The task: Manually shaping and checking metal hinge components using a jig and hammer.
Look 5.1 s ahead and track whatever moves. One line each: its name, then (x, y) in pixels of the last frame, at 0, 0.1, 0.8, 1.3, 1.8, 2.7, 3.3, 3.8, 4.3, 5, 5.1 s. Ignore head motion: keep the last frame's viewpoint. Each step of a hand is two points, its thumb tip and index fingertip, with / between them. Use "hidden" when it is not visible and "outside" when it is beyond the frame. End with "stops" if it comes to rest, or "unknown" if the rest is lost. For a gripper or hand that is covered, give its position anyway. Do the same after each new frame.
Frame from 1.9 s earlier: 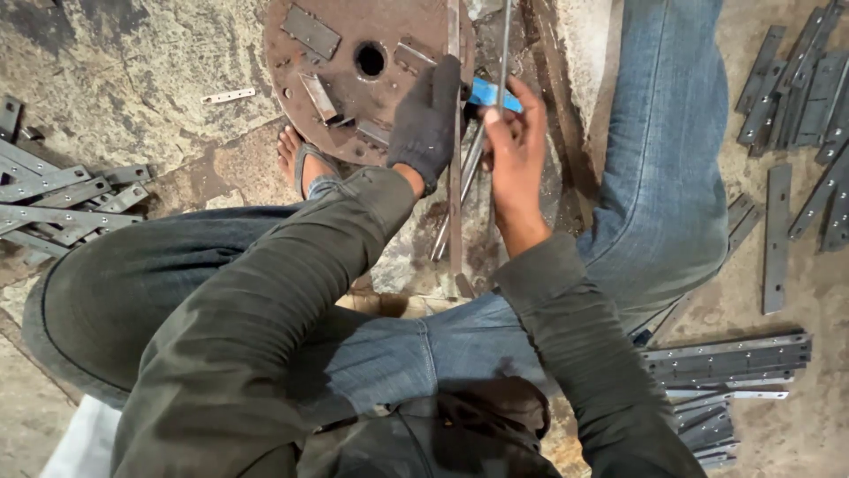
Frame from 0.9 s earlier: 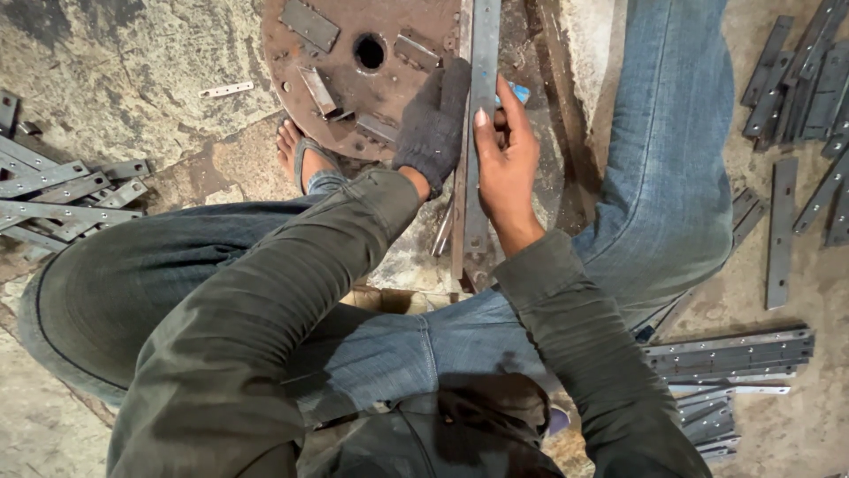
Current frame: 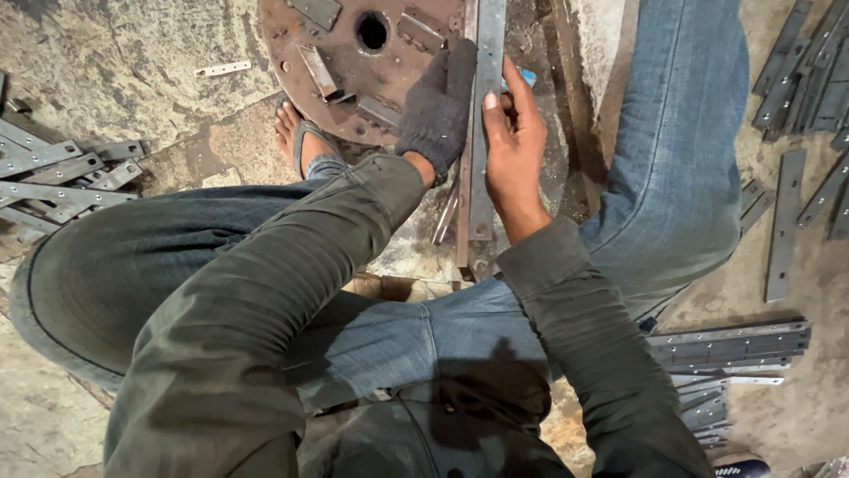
gray metal hinge strip with holes: (487, 80) (487, 80) (486, 80) (521, 81) (534, 100) (356, 33) (302, 32) (305, 47) (323, 55) (325, 48) (323, 58)
long rusty straightedge bar: (468, 122) (468, 122) (467, 124) (430, 188) (421, 220) (428, 213) stops
blue-headed hammer: (525, 78) (525, 78) (525, 78) (525, 78) (525, 78) (474, 146) (500, 141) (467, 66) (401, 36) (418, 31) (423, 30)
left hand: (468, 51)/(462, 56) (470, 50)/(467, 56) (467, 57)/(466, 60) (450, 147)/(436, 146) (474, 156)/(454, 147) (348, 110)/(334, 69) (276, 56)/(261, 60) (269, 64)/(257, 68) (277, 72)/(267, 71) (270, 78)/(267, 73) (270, 82)/(266, 77)
right hand: (486, 101)/(507, 60) (487, 100)/(507, 58) (486, 102)/(504, 63) (521, 93)/(542, 55) (525, 131)/(549, 92) (456, 163)/(498, 165) (484, 177)/(499, 178) (467, 118)/(472, 139) (412, 82)/(427, 104) (430, 78)/(448, 96) (435, 78)/(447, 105)

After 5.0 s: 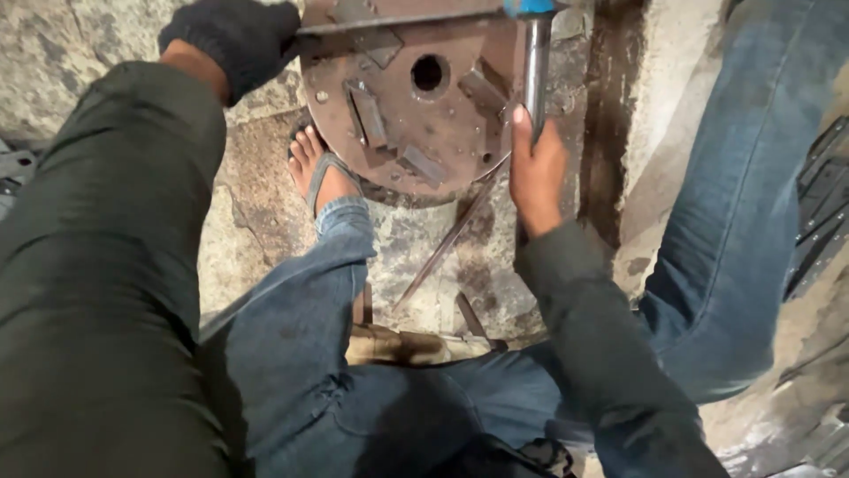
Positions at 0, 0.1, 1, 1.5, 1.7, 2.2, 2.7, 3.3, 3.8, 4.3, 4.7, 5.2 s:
gray metal hinge strip with holes: (385, 21) (379, 34) (376, 22) (373, 15) (376, 23) (371, 18) (382, 20) (382, 12) (434, 95) (624, 209) (820, 170) (848, 168)
long rusty straightedge bar: (448, 239) (448, 239) (448, 239) (448, 239) (448, 239) (448, 239) (448, 239) (448, 239) (448, 239) (448, 239) (488, 155) (459, 208)
blue-headed hammer: (536, 66) (544, 71) (648, 82) (498, 82) (621, 73) (511, 74) (530, 68) (596, 130) (550, 151) (734, 216) stops
left hand: (301, 43)/(293, 28) (303, 49)/(292, 35) (302, 55)/(284, 42) (302, 46)/(285, 37) (300, 54)/(285, 40) (299, 54)/(287, 42) (307, 40)/(286, 29) (321, 31)/(288, 53) (409, 142)/(398, 168) (606, 256)/(564, 259) (512, 200)/(494, 177) (509, 206)/(483, 187)
right hand: (523, 119)/(528, 137) (531, 122)/(527, 149) (588, 144)/(570, 154) (498, 147)/(503, 173) (561, 141)/(546, 155) (509, 144)/(518, 165) (544, 132)/(540, 143) (565, 165)/(567, 179) (523, 179)/(547, 180) (626, 221)/(597, 224) (755, 228)/(720, 221) (763, 244)/(718, 225)

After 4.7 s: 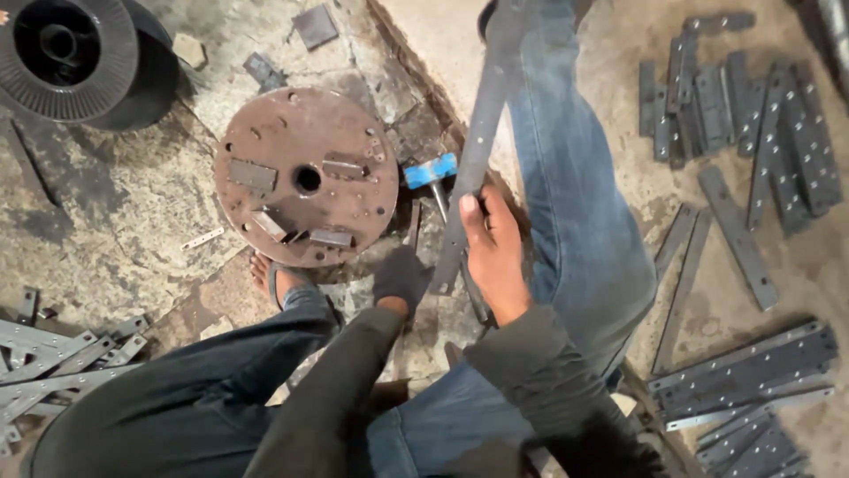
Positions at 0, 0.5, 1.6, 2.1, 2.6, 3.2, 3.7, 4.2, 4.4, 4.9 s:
gray metal hinge strip with holes: (478, 146) (472, 139) (418, 181) (418, 184) (419, 190) (420, 190) (420, 190) (422, 192) (420, 202) (423, 214)
long rusty straightedge bar: (413, 246) (413, 294) (410, 202) (413, 206) (417, 215) (418, 214) (417, 213) (420, 216) (411, 195) (417, 209)
left hand: (432, 267)/(412, 258) (428, 273)/(410, 270) (381, 123)/(385, 98) (383, 123)/(378, 97) (383, 120)/(388, 99) (384, 124)/(388, 104) (380, 127)/(385, 106) (380, 128)/(391, 111) (378, 135)/(387, 121) (378, 137)/(392, 122)
right hand: (467, 202)/(465, 208) (457, 211)/(454, 213) (429, 236)/(430, 238) (427, 238)/(427, 240) (427, 233)/(437, 246) (431, 231)/(440, 246) (431, 230)/(441, 248) (433, 230)/(440, 246) (430, 243)/(431, 240) (434, 247)/(430, 241)

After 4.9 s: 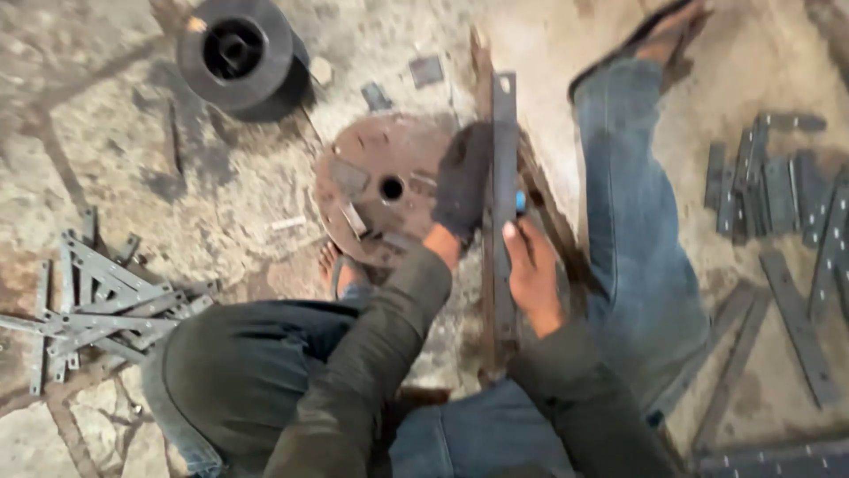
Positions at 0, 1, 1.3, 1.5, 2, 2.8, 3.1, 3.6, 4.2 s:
gray metal hinge strip with holes: (504, 199) (526, 232) (526, 256) (523, 219) (417, 190) (418, 206) (418, 212) (409, 217) (412, 220)
long rusty straightedge bar: (487, 212) (473, 320) stops
blue-headed hammer: (520, 210) (520, 210) (520, 210) (520, 210) (505, 221) (501, 188) (448, 198) (435, 186) (430, 192)
left hand: (483, 132)/(493, 126) (479, 257)/(469, 257) (470, 211)/(465, 173) (451, 222)/(448, 214) (412, 235)/(404, 245) (400, 259)/(396, 264) (404, 254)/(398, 264) (397, 256)/(390, 256) (399, 268)/(392, 278)
right hand: (510, 226)/(503, 226) (533, 221)/(529, 241) (517, 232)/(516, 252) (529, 207)/(519, 226) (494, 246)/(522, 237) (496, 218)/(511, 233) (452, 222)/(468, 234) (440, 212)/(457, 224) (441, 211)/(460, 222)

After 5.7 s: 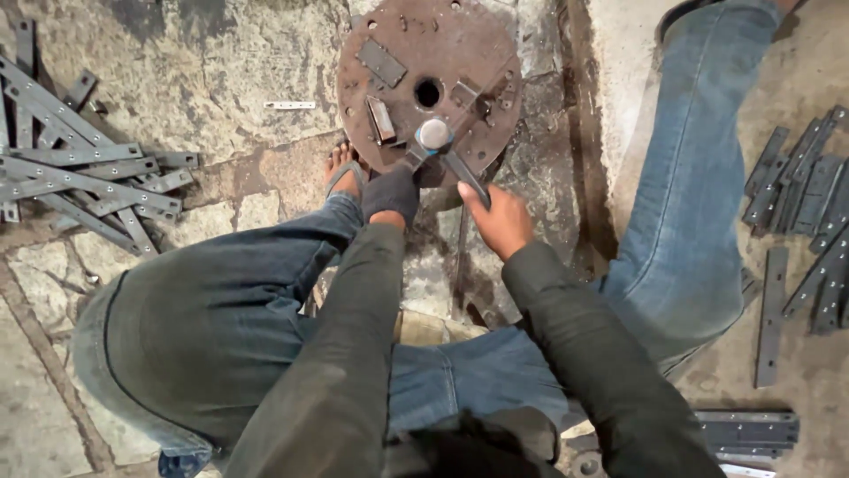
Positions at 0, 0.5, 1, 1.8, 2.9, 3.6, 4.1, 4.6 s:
gray metal hinge strip with holes: (459, 122) (440, 142) (441, 129) (459, 127) (687, 229) (671, 227) outside outside
long rusty straightedge bar: (462, 246) (462, 246) (462, 246) (462, 246) (459, 270) (538, 235) (667, 307) (713, 254)
blue-headed hammer: (452, 159) (484, 131) (490, 121) (555, 170) (605, 218) stops
left hand: (411, 174)/(405, 175) (407, 188)/(394, 190) (411, 180)/(397, 187) (435, 189)/(418, 198) (496, 243)/(465, 233) (578, 247)/(560, 225) outside unknown
right hand: (462, 187)/(482, 202) (486, 162)/(503, 184) (490, 160)/(502, 178) (537, 192)/(549, 206) (666, 246)/(672, 234) (672, 233)/(663, 228) (844, 406)/(815, 389) outside/(828, 364)

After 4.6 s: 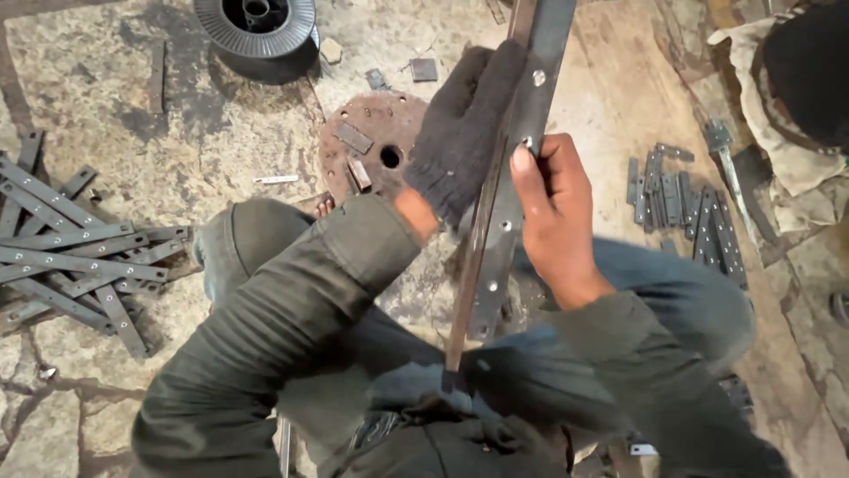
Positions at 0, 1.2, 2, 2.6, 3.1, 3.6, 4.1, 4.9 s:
gray metal hinge strip with holes: (528, 133) (453, 118) (460, 142) (432, 160) (432, 162) (431, 165) (433, 161) (450, 167)
long rusty straightedge bar: (494, 166) (439, 154) (447, 187) (421, 194) (422, 197) (422, 199) (421, 193) (412, 169)
left hand: (509, 61)/(520, 80) (427, 80)/(429, 66) (434, 107)/(443, 97) (408, 124)/(413, 115) (412, 136)/(420, 129) (411, 132)/(418, 128) (406, 129)/(412, 124) (391, 102)/(410, 123)
right hand: (518, 157)/(523, 167) (454, 127)/(455, 136) (462, 151)/(455, 157) (432, 167)/(432, 176) (434, 168)/(438, 181) (433, 173)/(432, 179) (431, 175)/(433, 179) (445, 158)/(443, 159)

